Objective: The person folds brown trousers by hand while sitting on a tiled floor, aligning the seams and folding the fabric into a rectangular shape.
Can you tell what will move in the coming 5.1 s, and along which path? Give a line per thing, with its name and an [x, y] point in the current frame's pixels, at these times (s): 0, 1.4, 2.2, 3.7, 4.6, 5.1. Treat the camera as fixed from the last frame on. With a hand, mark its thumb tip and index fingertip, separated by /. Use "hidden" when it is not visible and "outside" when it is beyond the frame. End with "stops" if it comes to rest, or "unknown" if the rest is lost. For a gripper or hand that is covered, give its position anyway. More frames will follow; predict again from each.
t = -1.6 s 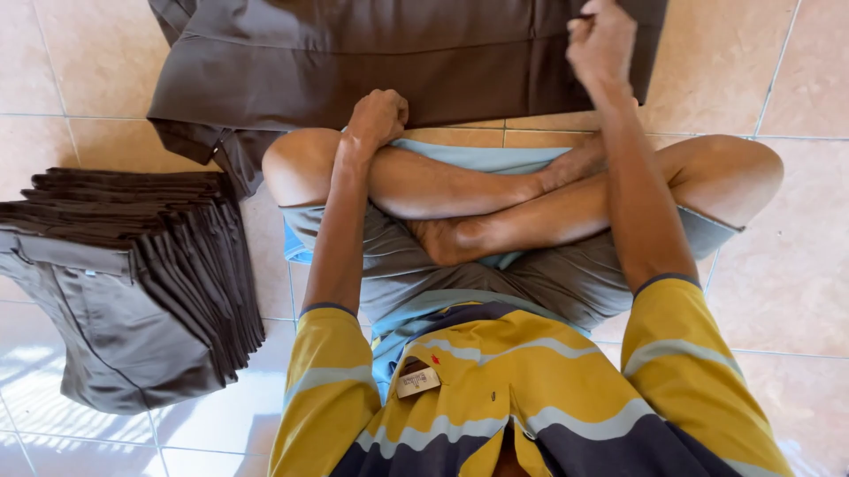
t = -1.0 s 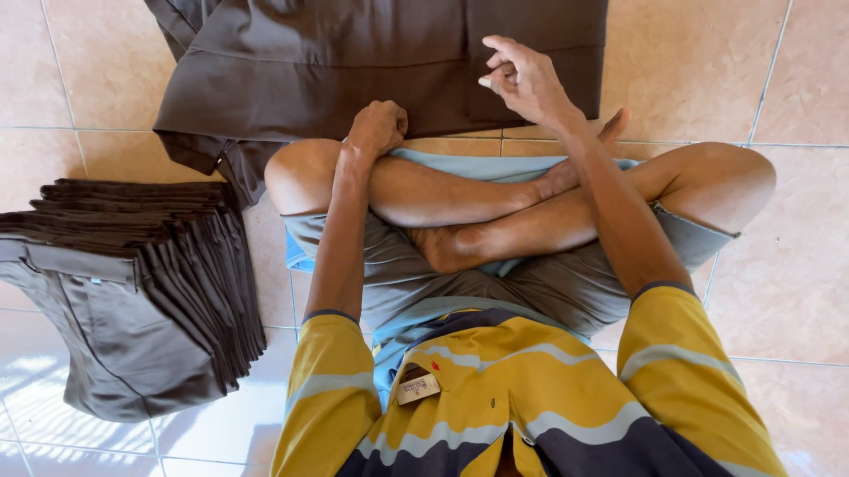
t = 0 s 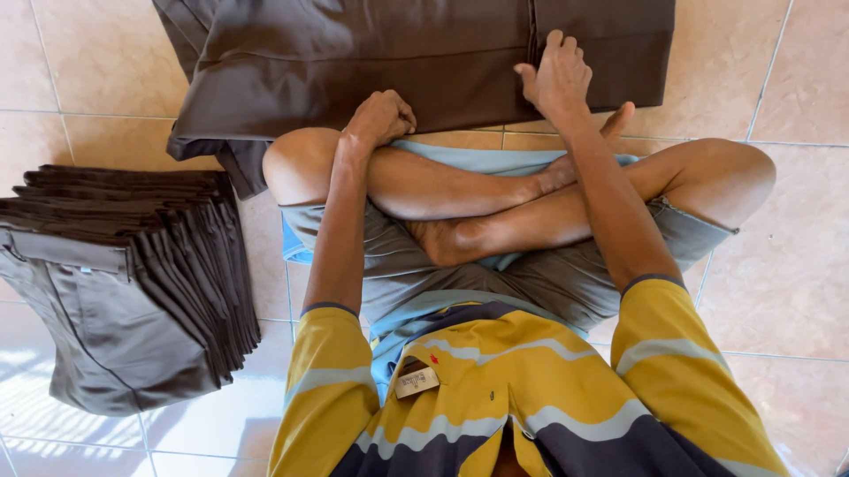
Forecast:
brown trousers: [418, 60] [428, 52] [433, 32] [417, 22] [429, 29] [443, 13]
left hand: [397, 127]/[414, 131] [415, 123]/[413, 124] [336, 43]/[337, 53] [264, 122]/[236, 136] [314, 39]/[305, 29] [443, 77]/[432, 73]
right hand: [518, 66]/[552, 46] [635, 23]/[651, 32] [440, 114]/[466, 54] [439, 106]/[462, 46] [431, 83]/[463, 36] [637, 44]/[667, 48]

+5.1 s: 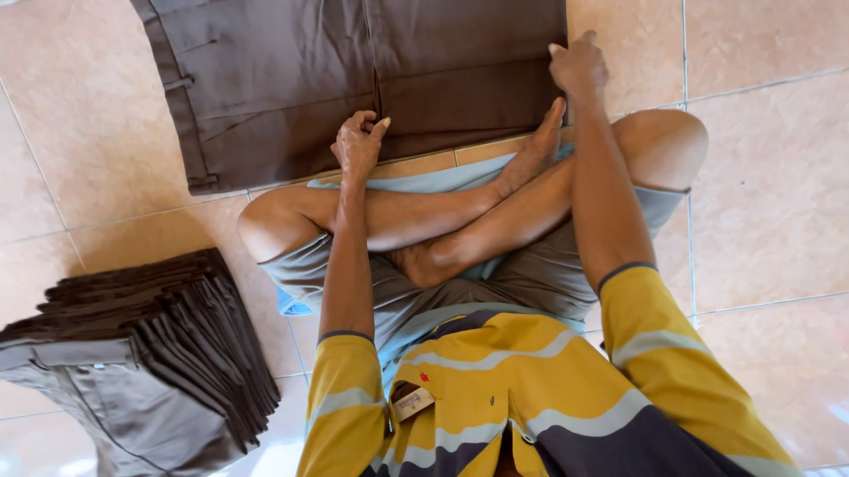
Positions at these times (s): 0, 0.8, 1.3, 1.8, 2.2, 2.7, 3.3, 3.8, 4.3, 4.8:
brown trousers: [371, 66] [367, 68] [370, 65] [371, 75] [369, 86] [380, 97] [387, 107] stops
left hand: [386, 120]/[376, 119] [387, 132]/[398, 95] [388, 132]/[398, 93] [388, 133]/[396, 92] [392, 130]/[390, 113] [394, 128]/[383, 131] [397, 128]/[389, 134] [399, 133]/[394, 135] [401, 133]/[396, 136] [411, 132]/[394, 137]
right hand: [555, 45]/[585, 42] [452, 98]/[445, 52] [472, 38]/outside [547, 30]/[577, 19] [561, 52]/[578, 64] [580, 28]/[584, 41] [577, 28]/[584, 38] [576, 32]/[588, 37] [577, 34]/[590, 35] [580, 27]/[587, 38]

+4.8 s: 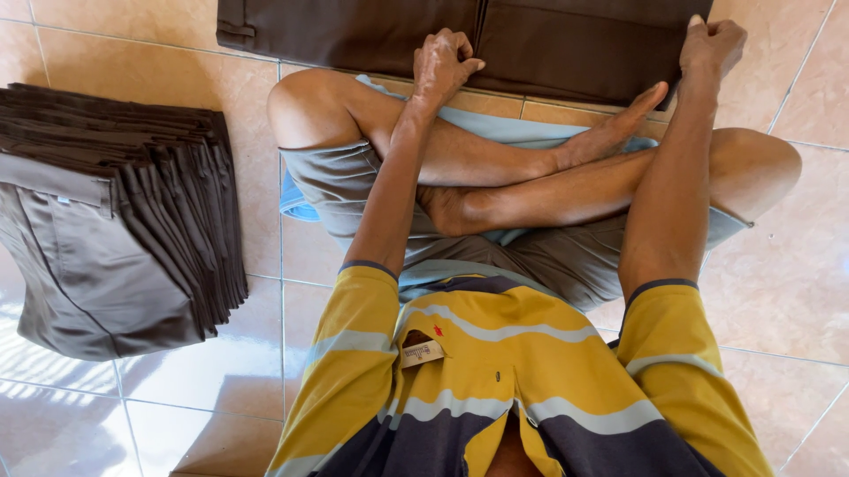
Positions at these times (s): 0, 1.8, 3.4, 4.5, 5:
brown trousers: [467, 32] outside outside hidden outside
left hand: [484, 64]/[466, 62] [478, 61]/[493, 11] [510, 41]/[498, 33] [541, 75]/[553, 53] [551, 72]/[558, 53]
right hand: [698, 17]/[700, 33] outside [530, 49]/[557, 26] unknown

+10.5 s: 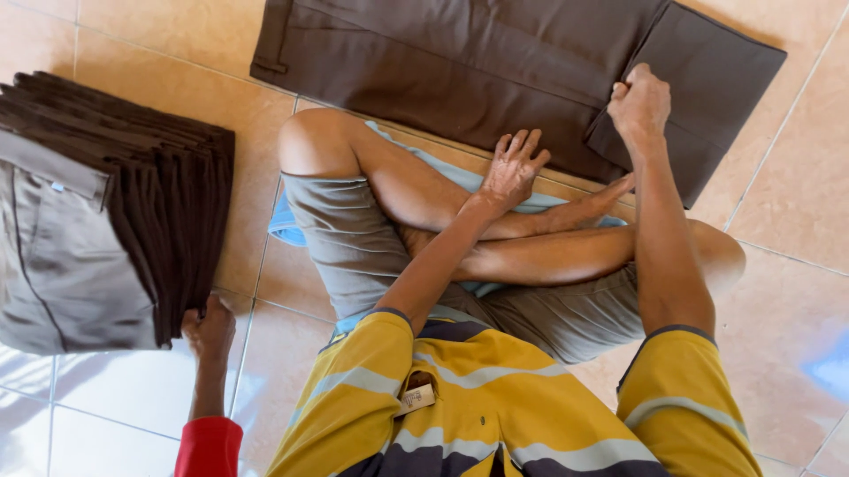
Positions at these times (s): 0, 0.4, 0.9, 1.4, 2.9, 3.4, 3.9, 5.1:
brown trousers: [511, 69] [507, 66] [495, 77] [485, 77] [469, 62] [479, 59] [472, 65] [475, 67]
left hand: [526, 171]/[543, 155] [582, 130]/[572, 127] [574, 134]/[578, 131] [530, 119]/[535, 113] [459, 92]/[458, 88] [469, 93]/[464, 90] [464, 97]/[460, 95] [463, 79]/[459, 91]
right hand: [625, 83]/[631, 87] [637, 96]/[647, 93] [653, 98]/[671, 86] [666, 98]/[684, 85] [670, 86]/[687, 97] [671, 89]/[703, 61] [679, 66]/[705, 35] [653, 101]/[682, 106]

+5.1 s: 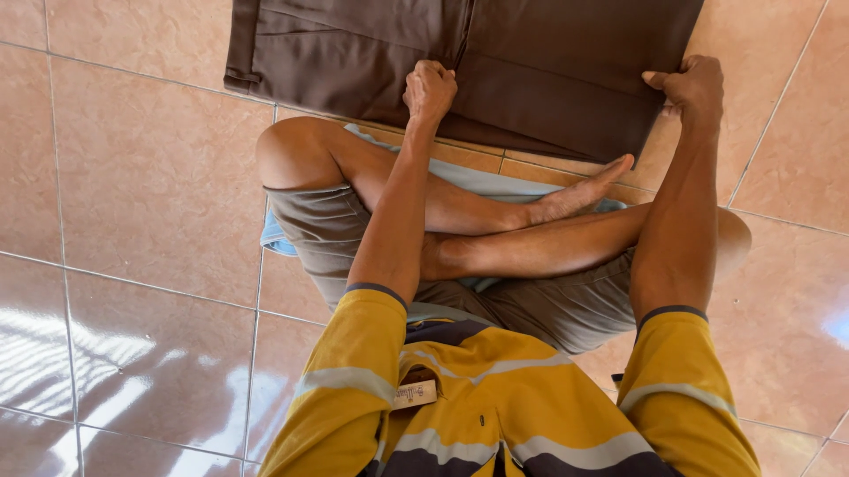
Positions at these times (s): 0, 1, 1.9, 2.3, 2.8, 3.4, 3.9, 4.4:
brown trousers: [458, 60] [461, 41] [465, 59] [462, 64] [444, 64] [448, 59] [451, 65] [451, 70]
left hand: [447, 72]/[444, 86] [458, 105]/[485, 44] [470, 103]/[481, 45] [411, 83]/[378, 34] [395, 84]/[355, 34] [448, 90]/[443, 95] [446, 97]/[470, 65] [440, 103]/[453, 69]
right hand: [645, 76]/[676, 80] [562, 43]/outside [646, 103]/[664, 116] [636, 110]/[661, 120] [633, 96]/[663, 108] [644, 83]/[661, 100] [557, 101]/[575, 54] [638, 89]/[658, 99]

